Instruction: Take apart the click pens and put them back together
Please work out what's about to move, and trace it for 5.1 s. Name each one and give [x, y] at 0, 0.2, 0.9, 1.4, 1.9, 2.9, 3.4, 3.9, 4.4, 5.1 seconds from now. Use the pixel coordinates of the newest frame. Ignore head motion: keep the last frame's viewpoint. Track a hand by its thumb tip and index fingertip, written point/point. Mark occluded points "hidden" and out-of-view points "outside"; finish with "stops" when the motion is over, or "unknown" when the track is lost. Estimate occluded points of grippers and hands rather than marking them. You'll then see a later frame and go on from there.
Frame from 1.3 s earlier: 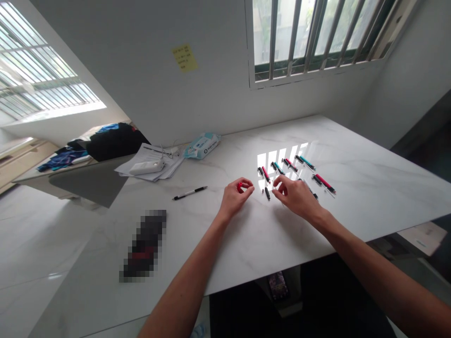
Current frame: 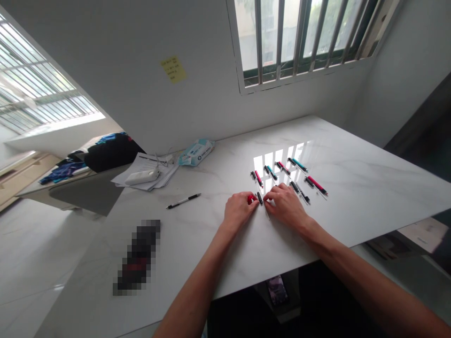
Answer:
red pen barrel: [252, 197] [252, 197] [250, 195] [248, 192] [259, 195] [272, 180] [272, 185] [277, 200] [270, 201] [269, 199]
left hand: [257, 201]/[257, 202] [257, 201]/[257, 202] [256, 197]/[256, 196] [256, 192]/[255, 190] [256, 185]/[266, 183] [263, 194]/[260, 193] [258, 193]/[256, 189] [258, 202]/[259, 203] [259, 207]/[263, 206] [267, 213]/[259, 206]
right hand: [266, 200]/[265, 203] [266, 200]/[264, 202] [267, 200]/[265, 203] [267, 199]/[265, 202] [259, 202]/[261, 199] [278, 184]/[281, 184] [279, 192]/[278, 192] [278, 209]/[274, 202] [270, 212]/[266, 208] [270, 211]/[269, 211]

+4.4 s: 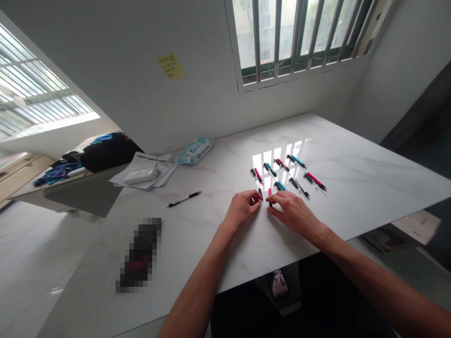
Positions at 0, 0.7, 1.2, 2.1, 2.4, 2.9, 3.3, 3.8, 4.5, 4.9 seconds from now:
clear pen barrel with black clicker: [182, 201] [182, 201] [182, 201] [182, 201] [182, 201] [182, 201] [183, 206] [274, 144] [284, 156] [279, 154]
black pen grip: [193, 195] [193, 195] [193, 195] [193, 195] [193, 195] [209, 184] [223, 173] [243, 158] [269, 166] [263, 163]
small metal pen tip: [200, 192] [200, 192] [200, 192] [200, 192] [200, 192] [214, 182] [228, 171] [249, 155] [262, 159] [269, 160]
left hand: [259, 203]/[263, 202] [267, 208]/[259, 202] [267, 206]/[258, 199] [260, 201]/[255, 197] [257, 199]/[251, 194] [198, 197]/[201, 186] [197, 194]/[199, 193] [240, 163]/[243, 160] [269, 169]/[266, 168] [262, 167]/[263, 166]
right hand: [270, 208]/[266, 204] [270, 206]/[269, 207] [271, 206]/[267, 205] [267, 208]/[266, 201] [269, 206]/[267, 201] [271, 180]/[266, 177] [268, 163]/[263, 165] [264, 162]/[271, 169] [266, 158]/[278, 168] [265, 162]/[264, 165]

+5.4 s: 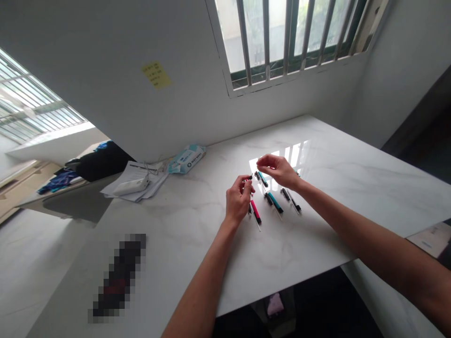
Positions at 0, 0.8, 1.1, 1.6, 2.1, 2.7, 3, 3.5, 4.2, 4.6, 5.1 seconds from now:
clear pen barrel with black clicker: [244, 182] [235, 181] [242, 185] [254, 184] [250, 186] [249, 191] [246, 192] [247, 190] [246, 193] [244, 195] [247, 191]
black pen grip: [248, 177] [244, 175] [249, 179] [263, 173] [256, 170] [254, 174] [252, 173] [255, 172] [253, 174] [254, 174] [256, 159]
small metal pen tip: [257, 164] [288, 155] [309, 163] stops
left hand: [252, 181]/[252, 179] [246, 180]/[249, 173] [249, 189]/[251, 187] [257, 184]/[257, 192] [256, 181]/[257, 193] [263, 194]/[252, 194] [260, 193]/[249, 195] [262, 194]/[250, 195] [267, 194]/[253, 196] stops
right hand: [259, 167]/[258, 165] [288, 161]/[289, 159] [248, 187]/[266, 182] [251, 171]/[268, 180] [251, 177]/[258, 178] [253, 180]/[250, 172] [252, 184]/[251, 175] [252, 177]/[251, 172] [253, 179]/[250, 168] [253, 178]/[250, 167] [258, 163]/[257, 152]

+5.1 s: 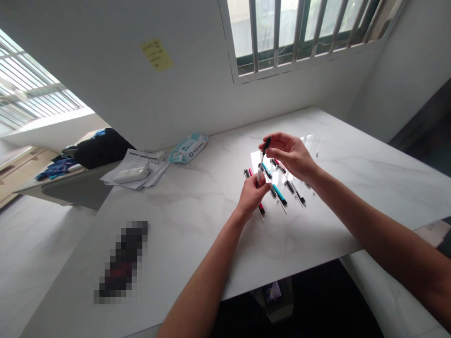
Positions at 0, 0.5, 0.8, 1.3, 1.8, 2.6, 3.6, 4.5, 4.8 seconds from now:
clear pen barrel with black clicker: [259, 176] [259, 179] [255, 176] [255, 176] [255, 175] [255, 174] [259, 177] [237, 172] [242, 172]
black pen grip: [266, 145] [303, 121] [324, 137] [322, 153] [317, 153] [316, 154] hidden hidden [315, 157]
thin pen refill: [262, 160] [261, 161] [256, 159] [257, 158] [257, 157] [254, 158] [284, 144] [312, 149] [324, 164]
left hand: [274, 185]/[259, 187] [276, 183]/[259, 187] [273, 177]/[256, 185] [272, 177]/[256, 184] [272, 177]/[256, 184] [273, 178]/[257, 184] [276, 179]/[270, 181] [257, 165]/[256, 169] [262, 167]/[260, 173]
right hand: [266, 151]/[264, 141] [302, 121]/[302, 115] [321, 138]/[321, 133] [319, 155]/[316, 151] [316, 156]/[312, 152] [316, 156]/[314, 153] [280, 151]/[277, 148] [310, 155]/[311, 153] [325, 161]/[322, 161]

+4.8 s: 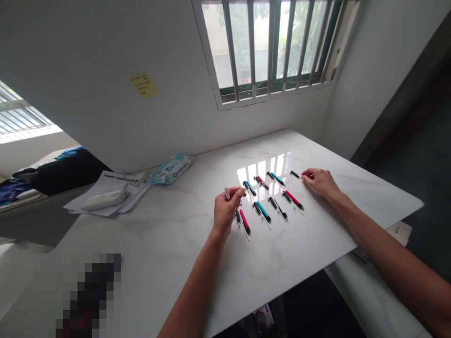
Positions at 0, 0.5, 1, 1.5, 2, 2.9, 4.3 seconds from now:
clear pen barrel with black clicker: [228, 194] [232, 195] [240, 200] [243, 201] [241, 200] [248, 189] [312, 174]
left hand: [246, 189]/[245, 194] [248, 191]/[250, 194] [257, 197]/[259, 199] [259, 196]/[260, 202] [243, 189]/[252, 193] [243, 188]/[240, 189] [234, 205]/[229, 189]
right hand: [304, 178]/[302, 178] [306, 181]/[301, 179] [279, 193]/[274, 182] [262, 197]/[256, 194] [293, 178]/[285, 174] [253, 192]/[254, 189] [312, 178]/[308, 173]

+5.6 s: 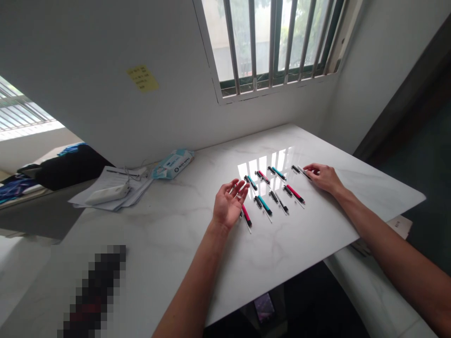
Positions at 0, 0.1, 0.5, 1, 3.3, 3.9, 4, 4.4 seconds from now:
left hand: [235, 185]/[235, 181] [234, 184]/[236, 181] [239, 183]/[245, 182] [238, 181]/[249, 180] [196, 195]/[196, 205] [206, 197]/[206, 208] stops
right hand: [307, 172]/[303, 170] [307, 172]/[304, 171] [290, 172]/[288, 170] [247, 200]/[242, 201] [241, 181]/[230, 171] [235, 192]/[223, 182] [235, 192]/[224, 184] [234, 192]/[226, 187]

